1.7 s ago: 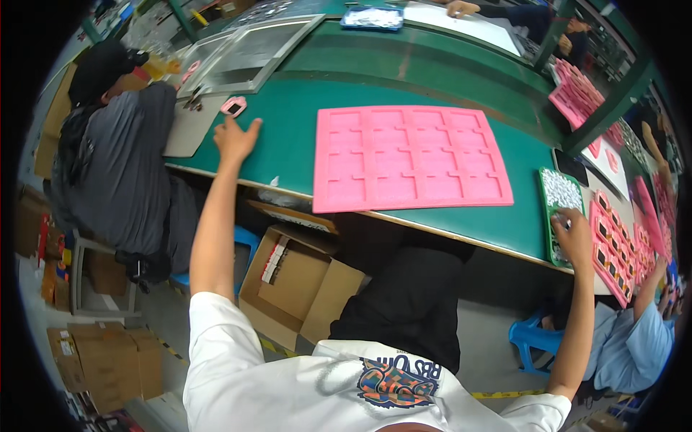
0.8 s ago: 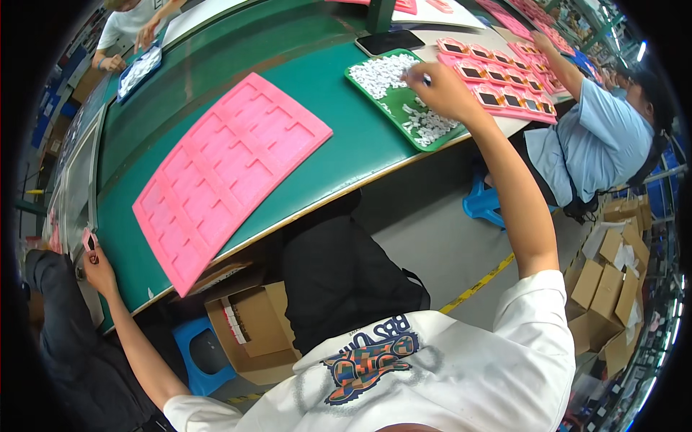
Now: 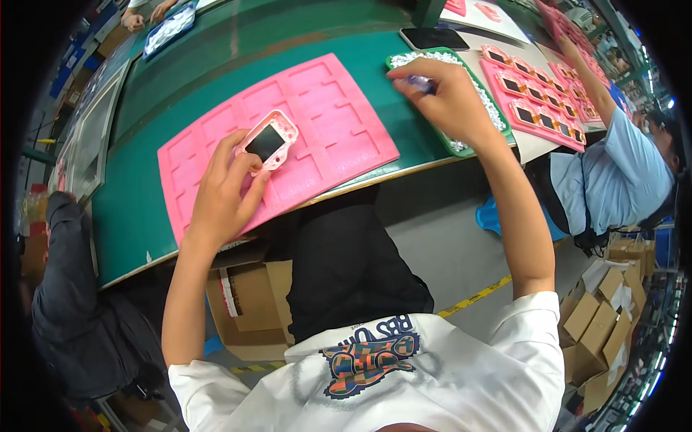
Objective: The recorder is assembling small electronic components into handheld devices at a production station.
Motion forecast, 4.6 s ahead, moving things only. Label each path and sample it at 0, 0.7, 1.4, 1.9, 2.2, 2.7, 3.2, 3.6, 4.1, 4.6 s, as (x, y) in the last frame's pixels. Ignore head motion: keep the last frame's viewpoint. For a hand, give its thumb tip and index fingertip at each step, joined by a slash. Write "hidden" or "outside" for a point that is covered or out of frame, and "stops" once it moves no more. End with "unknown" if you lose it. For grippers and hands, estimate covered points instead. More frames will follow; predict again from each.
pink handheld device shell with screen: (267, 141) (280, 154) (282, 151) (280, 151) (282, 152) (271, 156) (274, 225) (297, 290) (310, 324) (314, 318)
small screwdriver with purple handle: (422, 83) (346, 143) (322, 154) (301, 161) (312, 157) (314, 172) (376, 257) (459, 296) (449, 329) (403, 315)
left hand: (263, 173)/(258, 161) (270, 182)/(272, 154) (272, 182)/(274, 153) (267, 180)/(271, 149) (268, 179)/(272, 148) (269, 187)/(258, 142) (311, 231)/(313, 188) (340, 280)/(357, 247) (354, 309)/(374, 274) (347, 303)/(376, 281)
right hand: (407, 89)/(399, 82) (351, 148)/(338, 140) (327, 159)/(309, 149) (328, 157)/(315, 149) (329, 161)/(316, 151) (331, 164)/(313, 150) (335, 264)/(334, 242) (478, 300)/(441, 305) (425, 337)/(416, 325) (418, 353)/(424, 332)

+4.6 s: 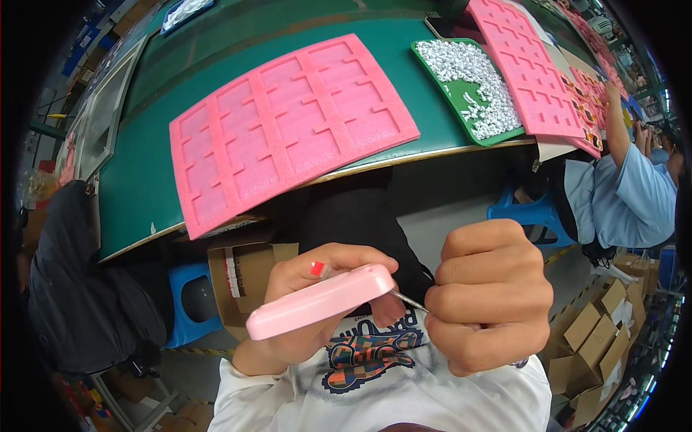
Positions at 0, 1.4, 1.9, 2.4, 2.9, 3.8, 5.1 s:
pink handheld device shell with screen: (320, 301) (299, 212) (174, 233) (118, 316) (267, 210) (306, 204) (188, 107)
pink foam tray: (284, 127) (283, 120) (212, 65) hidden (242, 130) (289, 104) (269, 125)
pink foam tray: (524, 67) (526, 60) (540, 17) (302, 110) (356, 113) (387, 125) (387, 125)
small screwdriver with purple handle: (416, 305) (504, 64) (575, 69) (370, 151) (353, 169) (451, 76) (468, 78)
left hand: (357, 287)/(389, 266) (295, 220)/(307, 183) (192, 207)/(192, 175) (106, 281)/(103, 249) (256, 224)/(266, 179) (285, 207)/(306, 173) (175, 106)/(178, 104)
right hand: (431, 346)/(436, 324) (503, 70)/(512, 71) (569, 68)/(583, 75) (342, 161)/(334, 155) (334, 165)/(328, 156) (451, 82)/(450, 75) (465, 79)/(461, 77)

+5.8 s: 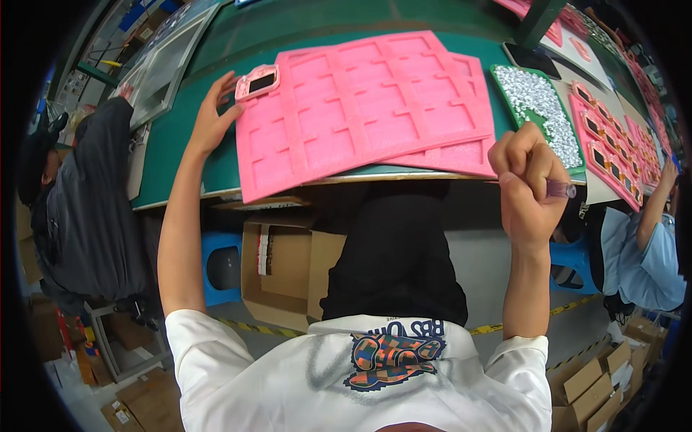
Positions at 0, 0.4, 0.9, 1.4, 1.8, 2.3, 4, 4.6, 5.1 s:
small screwdriver with purple handle: (554, 189) (489, 198) (454, 202) (414, 216) (432, 223) (416, 247) (465, 326) (462, 337) (452, 305)
left hand: (238, 103)/(238, 75) (252, 102)/(244, 72) (254, 99)/(245, 71) (249, 104)/(241, 76) unknown
right hand: (491, 180)/(531, 197) (438, 207)/(476, 209) (400, 223)/(436, 216) (359, 248)/(420, 241) (365, 255)/(435, 248) (372, 264)/(439, 281) (486, 400)/(459, 394) (512, 394)/(487, 400) (466, 392)/(479, 371)

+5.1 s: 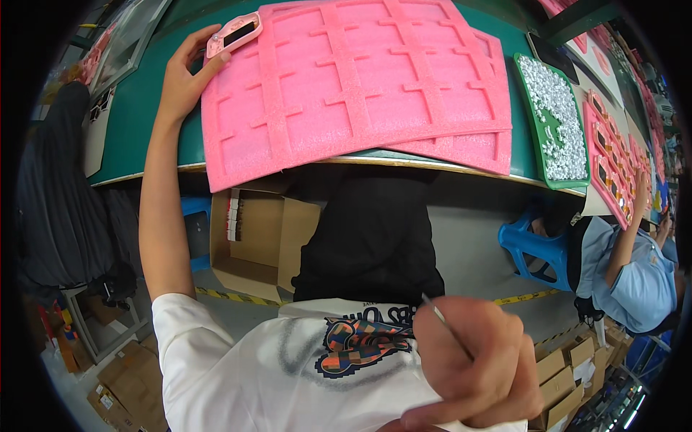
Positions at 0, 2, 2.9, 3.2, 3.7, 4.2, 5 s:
pink handheld device shell with screen: (235, 35) (233, 33) hidden hidden (234, 30) (240, 28) (241, 16)
small screwdriver with purple handle: (456, 339) (462, 375) (446, 370) (452, 369) (460, 362) (506, 314) (514, 266)
right hand: outside/(476, 408) outside outside/(483, 424) outside/(485, 426) outside/(498, 414) (505, 341)/(526, 330) (447, 245)/(509, 274)

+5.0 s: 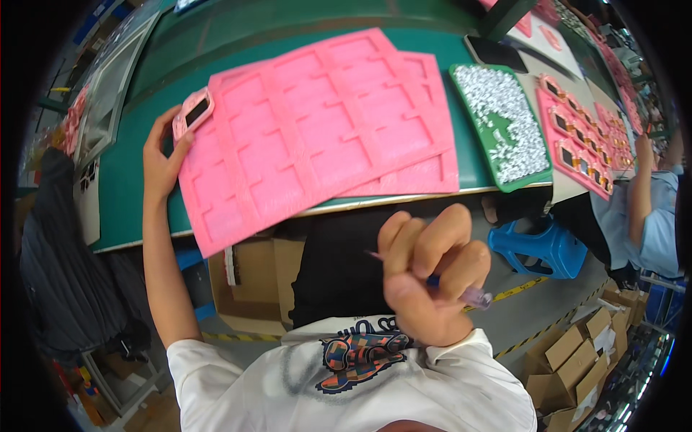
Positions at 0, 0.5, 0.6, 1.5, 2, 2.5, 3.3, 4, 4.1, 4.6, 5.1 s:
pink handheld device shell with screen: (194, 113) (181, 48) (179, 41) (252, 19) stops
pink foam tray: (303, 132) (303, 132) (303, 132) (296, 130) (270, 137) (274, 131) (281, 133) (288, 118) (289, 113) (278, 117) (296, 121)
pink foam tray: (430, 167) (430, 167) (430, 167) (430, 167) (402, 75) (392, 73) (404, 81) (299, 117) (304, 112) (304, 118) hidden
small screwdriver with purple handle: (449, 287) (513, 50) (504, 53) (423, 168) (399, 152) (393, 146) (403, 178) (387, 179) (381, 181) (380, 157) (513, 126)
left hand: (190, 136)/(182, 110) (191, 139)/(177, 107) (187, 141)/(172, 109) (184, 193)/(162, 154) (166, 203)/(146, 163) (169, 185)/(156, 147) (170, 158)/(166, 142) (180, 117)/(183, 102) (182, 115)/(187, 97) (174, 151)/(172, 129) (191, 174)/(176, 156)
right hand: (388, 280)/(445, 295) (517, 65)/(515, 62) (516, 68)/(508, 59) (419, 174)/(433, 156) (400, 156)/(408, 139) (402, 154)/(405, 135) (398, 174)/(405, 179) (388, 172)/(392, 167) (381, 175)/(389, 168) (386, 151)/(395, 142) (515, 127)/(520, 127)

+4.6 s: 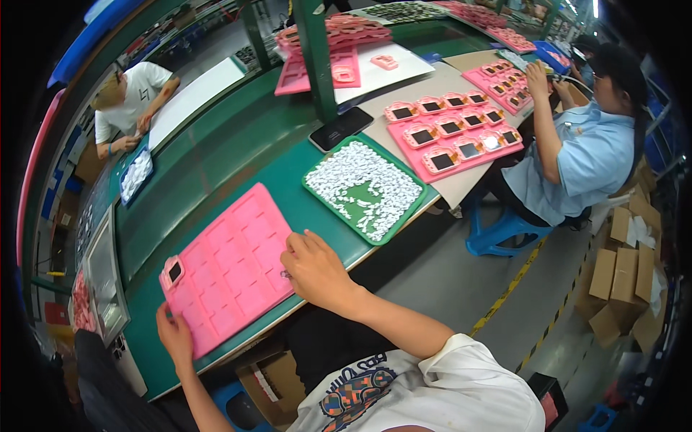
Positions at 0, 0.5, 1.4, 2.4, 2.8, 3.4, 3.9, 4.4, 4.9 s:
small screwdriver with purple handle: (287, 274) (371, 185) (366, 182) (278, 264) (285, 270) (290, 275) (292, 268) (287, 265) (286, 266)
left hand: (176, 315)/(168, 301) (194, 327)/(179, 318) stops
right hand: (289, 268)/(290, 260) (371, 184)/(378, 179) (372, 190)/(371, 183) (275, 271)/(272, 266) (283, 273)/(279, 271) (293, 279)/(283, 276) (291, 275)/(280, 272) (290, 273)/(279, 267) (286, 272)/(282, 267)

